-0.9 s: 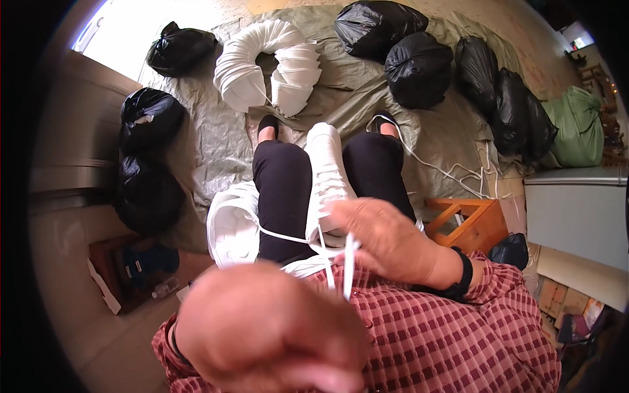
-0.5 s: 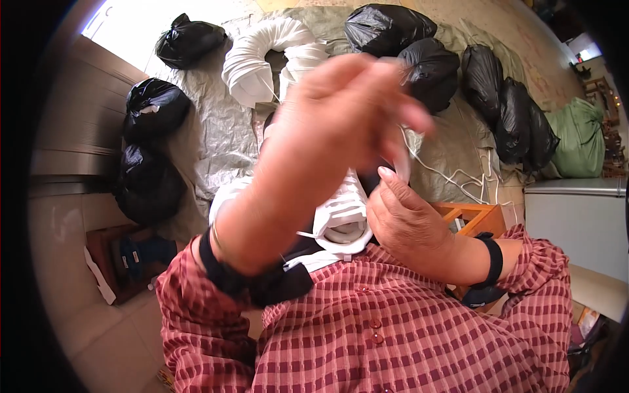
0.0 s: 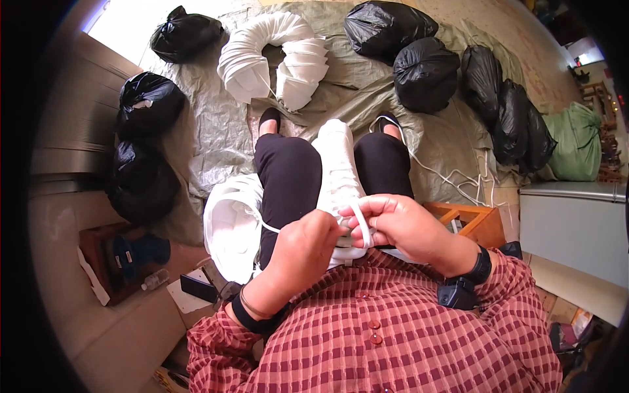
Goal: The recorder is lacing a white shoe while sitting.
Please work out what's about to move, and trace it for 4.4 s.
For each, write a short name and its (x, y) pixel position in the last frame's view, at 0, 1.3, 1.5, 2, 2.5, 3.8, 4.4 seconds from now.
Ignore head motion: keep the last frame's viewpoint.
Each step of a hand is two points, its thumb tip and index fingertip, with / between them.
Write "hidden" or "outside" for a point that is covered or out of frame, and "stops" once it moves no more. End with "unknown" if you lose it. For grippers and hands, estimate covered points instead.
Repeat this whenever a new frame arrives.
white shoelace: (360, 224) (355, 240) (354, 239) (357, 237) (354, 238) (352, 241) (350, 207)
left hand: (336, 226)/(329, 228) (360, 285)/(371, 275) (360, 285)/(368, 272) (348, 281)/(351, 263) (328, 233)/(342, 214) (323, 237)/(324, 213) (235, 265)/(246, 283)
right hand: (362, 215)/(342, 214) (366, 216)/(363, 205) (356, 213)/(358, 207) (367, 215)/(372, 207) (363, 216)/(367, 195) (362, 233)/(348, 207) (312, 289)/(308, 265)

